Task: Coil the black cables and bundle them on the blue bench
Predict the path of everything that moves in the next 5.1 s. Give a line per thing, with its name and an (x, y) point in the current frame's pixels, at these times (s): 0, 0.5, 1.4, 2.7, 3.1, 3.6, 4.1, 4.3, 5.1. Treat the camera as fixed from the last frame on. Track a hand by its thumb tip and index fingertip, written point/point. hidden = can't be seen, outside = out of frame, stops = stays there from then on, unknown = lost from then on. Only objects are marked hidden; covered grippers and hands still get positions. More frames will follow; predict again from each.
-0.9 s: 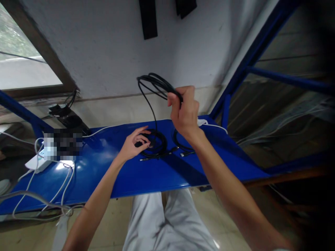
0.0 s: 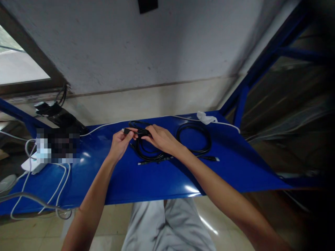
coiled black cable: (141, 130) (158, 112) hidden (145, 136) (147, 137) stops
left hand: (134, 133)/(136, 130) (112, 132)/(107, 128) (124, 127)/(122, 127) (145, 132)/(146, 133) (146, 133)/(146, 134) (146, 132)/(149, 133) (147, 132)/(147, 132) (148, 133)/(146, 131) (149, 133)/(147, 134)
right hand: (143, 138)/(146, 134) (163, 118)/(163, 119) unknown

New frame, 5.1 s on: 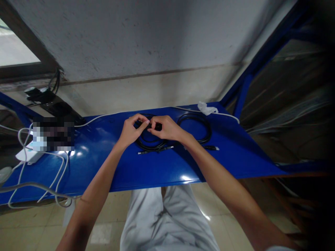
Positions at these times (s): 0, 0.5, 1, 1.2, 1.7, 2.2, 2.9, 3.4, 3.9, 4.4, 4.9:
coiled black cable: (150, 126) (150, 126) (151, 126) (152, 126) (152, 126) (151, 126) (152, 125) (151, 126) (151, 127) (152, 126) (154, 133)
left hand: (149, 121)/(147, 123) (149, 123)/(150, 121) (150, 122)/(149, 126) (150, 122)/(149, 126) (150, 121)/(149, 124) (150, 121)/(149, 125) (151, 121)/(151, 125) (150, 121)/(149, 122) (149, 121)/(148, 121) (151, 125)/(151, 123) (153, 149)/(155, 147)
right hand: (149, 130)/(154, 130) (150, 130)/(154, 130) (155, 131)/(157, 130) (154, 131)/(156, 130) (151, 130)/(154, 131) (153, 128)/(156, 129) (150, 127)/(150, 123) (148, 128)/(151, 122) (147, 129)/(149, 125) (149, 127)/(151, 125) (156, 147)/(155, 148)

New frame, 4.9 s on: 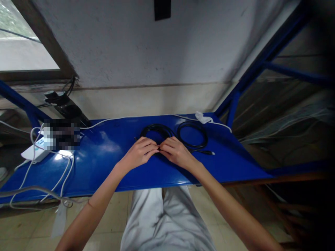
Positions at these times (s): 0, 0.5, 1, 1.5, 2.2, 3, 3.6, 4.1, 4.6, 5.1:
coiled black cable: (192, 135) (192, 135) (192, 135) (202, 140) (200, 134) (156, 134) stops
left hand: (158, 151)/(159, 150) (157, 153)/(158, 148) (119, 126)/(122, 124) (122, 124)/(123, 122) (128, 123)/(129, 122) (131, 124)/(132, 123) (122, 123)/(119, 126) (99, 128)/(99, 131) (97, 126)/(96, 130) (110, 122)/(108, 127)
right hand: (160, 150)/(159, 151) (183, 154)/(182, 140) (186, 152)/(194, 149) (189, 148)/(198, 151) (188, 148)/(197, 149) (153, 142)/(157, 142) (157, 141)/(158, 143) (157, 141)/(158, 143) (158, 142)/(159, 144) (154, 144)/(157, 142)

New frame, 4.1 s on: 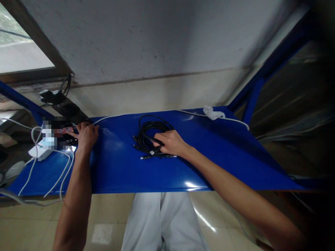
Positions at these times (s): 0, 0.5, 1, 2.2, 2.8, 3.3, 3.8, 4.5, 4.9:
coiled black cable: (157, 133) (155, 135) (155, 134) (163, 131) (157, 132) (154, 128) (150, 130) (152, 125) (150, 125)
left hand: (98, 126)/(98, 129) (94, 125)/(94, 129) (107, 120)/(106, 126) (158, 144)/(153, 145) (145, 136)/(140, 137) (154, 134)/(147, 132) (149, 123)/(151, 130) (156, 130)/(157, 131) (155, 129)/(156, 131)
right hand: (156, 141)/(157, 143) (157, 141)/(158, 143) (152, 144)/(156, 142) (156, 139)/(155, 136) (152, 138)/(156, 135) (155, 137)/(159, 136) (155, 138)/(159, 139) (158, 132)/(156, 124) (158, 133)/(158, 133)

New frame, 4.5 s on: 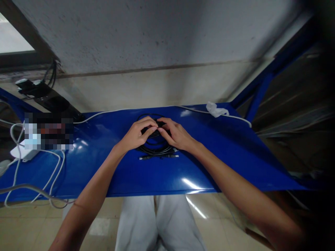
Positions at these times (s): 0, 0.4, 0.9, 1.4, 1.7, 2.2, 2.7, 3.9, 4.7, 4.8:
left hand: (158, 129)/(158, 130) (156, 128)/(156, 130) (160, 136)/(159, 132) (159, 132)/(160, 127) (158, 130)/(160, 123) (157, 128)/(163, 117) (157, 128)/(161, 120) (155, 126)/(160, 120) (159, 130)/(161, 124) (159, 131)/(161, 125)
right hand: (159, 131)/(156, 122) (159, 132)/(158, 131) (159, 130)/(161, 132) (162, 124)/(164, 127) (161, 125)/(164, 126) (159, 128)/(157, 126) (156, 130)/(153, 126) (158, 130)/(152, 123) (158, 128)/(156, 121) (157, 129)/(156, 121)

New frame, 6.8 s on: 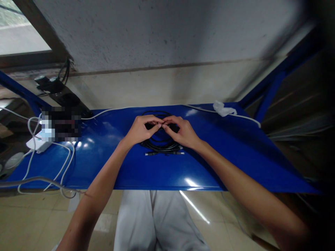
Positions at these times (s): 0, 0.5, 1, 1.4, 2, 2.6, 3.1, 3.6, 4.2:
coiled black cable: (160, 125) (160, 125) (160, 126) (160, 126) (160, 126) (161, 127) (161, 126) (162, 136) (162, 136)
left hand: (163, 125)/(165, 124) (163, 123)/(163, 123) (163, 122)/(163, 121) (163, 125)/(161, 124) (164, 125)/(163, 123) (164, 125)/(166, 124) (163, 126)/(165, 126) (158, 153)/(166, 148) (140, 108)/(143, 106)
right hand: (163, 127)/(162, 122) (163, 127)/(161, 122) (162, 128)/(159, 123) (162, 127)/(163, 126) (161, 129)/(162, 119) (162, 131)/(163, 120) (163, 130)/(163, 122) (161, 153)/(156, 149) (174, 114)/(176, 115)

